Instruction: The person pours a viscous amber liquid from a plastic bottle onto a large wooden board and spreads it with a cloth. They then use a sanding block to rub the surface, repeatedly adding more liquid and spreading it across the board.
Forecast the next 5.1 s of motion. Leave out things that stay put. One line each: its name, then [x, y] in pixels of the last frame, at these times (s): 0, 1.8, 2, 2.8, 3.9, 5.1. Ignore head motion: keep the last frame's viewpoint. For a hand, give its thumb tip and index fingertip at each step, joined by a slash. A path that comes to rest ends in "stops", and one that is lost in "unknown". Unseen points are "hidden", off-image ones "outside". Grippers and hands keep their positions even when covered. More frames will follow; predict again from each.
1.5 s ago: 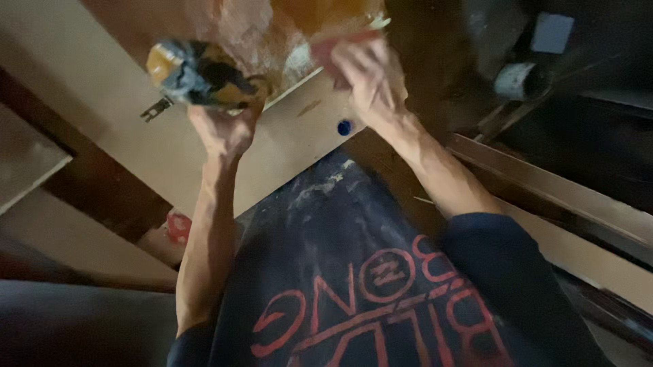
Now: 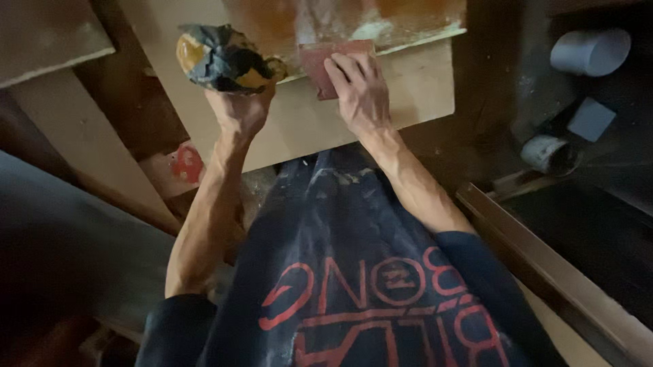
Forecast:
amber plastic bottle wrapped in black tape: [227, 61] [222, 55] [221, 57] [273, 20] outside outside
flat red scraper card: [332, 65] [277, 93] [282, 92] [378, 65] [446, 55] [460, 53]
left hand: [272, 73]/[258, 60] [241, 46]/[232, 48] [243, 46]/[230, 47] [315, 50]/[303, 32] [368, 39]/[355, 17] [398, 20]/outside
right hand: [341, 86]/[333, 63] [291, 110]/[274, 97] [295, 107]/[283, 89] [384, 88]/[372, 66] [444, 78]/[449, 49] [448, 71]/[451, 44]

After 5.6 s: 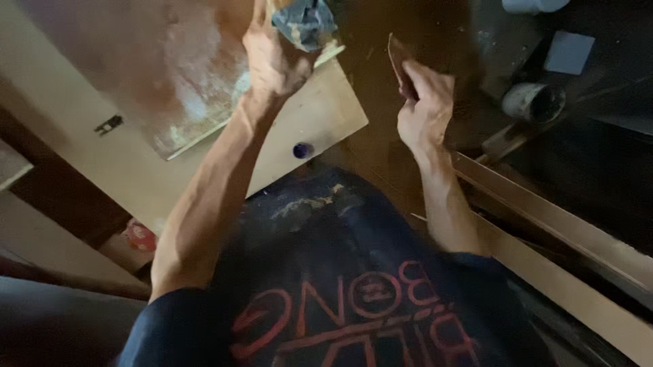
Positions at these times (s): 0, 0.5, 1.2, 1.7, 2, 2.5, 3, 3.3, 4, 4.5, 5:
amber plastic bottle wrapped in black tape: [303, 22] [262, 42] [205, 90] [198, 75] [151, 79] [87, 142] [61, 169] [42, 111] [93, 5] [74, 29] [83, 0]
flat red scraper card: [401, 66] [398, 92] [345, 55] [360, 43] [328, 53] [228, 130] [192, 140] [210, 54] [221, 63] [218, 53] [184, 35]
left hand: [311, 47]/[293, 5] [315, 57]/[297, 37] [265, 84]/[238, 76] [259, 75]/[244, 66] [214, 78]/[201, 73] [129, 119]/[123, 116] [103, 150]/[103, 146] [98, 101]/[86, 98] [120, 24]/outside [120, 33]/[87, 20] [88, 9]/[74, 3]
right hand: [410, 83]/[408, 63] [407, 116]/[405, 94] [351, 63]/[340, 60] [363, 67]/[351, 48] [339, 81]/[329, 62] [249, 146]/[229, 126] [205, 162]/[188, 150] [236, 76]/[208, 57] [238, 87]/[213, 58] [243, 72]/[217, 44] [212, 57]/[180, 41]

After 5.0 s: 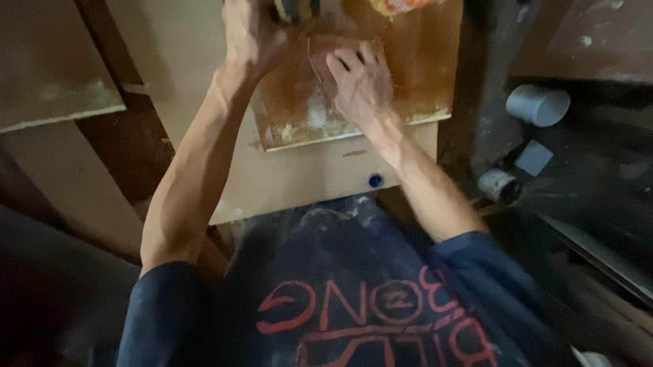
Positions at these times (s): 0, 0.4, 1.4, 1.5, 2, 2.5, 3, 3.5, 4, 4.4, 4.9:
amber plastic bottle wrapped in black tape: [296, 10] [286, 12] [231, 73] [234, 78] [151, 145] [200, 191] [234, 207] [200, 234] [195, 223] [192, 217] [199, 205]
flat red scraper card: [337, 61] [344, 89] [308, 122] [309, 146] [290, 125] [317, 142] [362, 135] [305, 159] [279, 152] [295, 151] [310, 145]
left hand: [293, 17]/[289, 10] [302, 20]/[287, 0] [241, 66]/[241, 72] [238, 72]/[241, 74] [205, 126]/[198, 123] [250, 169]/[242, 170] [270, 182]/[263, 183] [240, 197]/[227, 204] [232, 188]/[221, 194] [233, 186]/[225, 186] [244, 176]/[239, 174]
right hand: [348, 87]/[331, 65] [354, 94]/[336, 75] [313, 138]/[302, 109] [318, 161]/[304, 133] [297, 126]/[284, 126] [329, 147]/[315, 143] [375, 140]/[360, 137] [308, 168]/[292, 161] [292, 177]/[278, 171] [307, 166]/[291, 158] [330, 164]/[312, 158]

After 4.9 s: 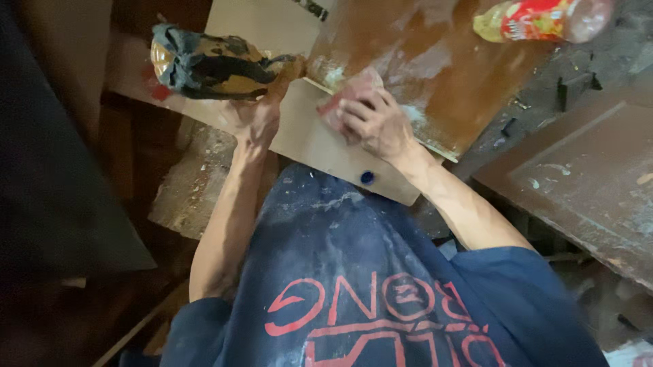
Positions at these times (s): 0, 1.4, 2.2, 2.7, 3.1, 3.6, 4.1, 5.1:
amber plastic bottle wrapped in black tape: [219, 66] outside outside outside outside outside outside outside
flat red scraper card: [349, 102] [619, 54] outside outside outside outside outside outside
left hand: [288, 75]/[283, 69] outside outside outside outside outside outside outside
right hand: [352, 132]/[343, 114] [622, 74]/[611, 64] outside outside outside outside outside outside

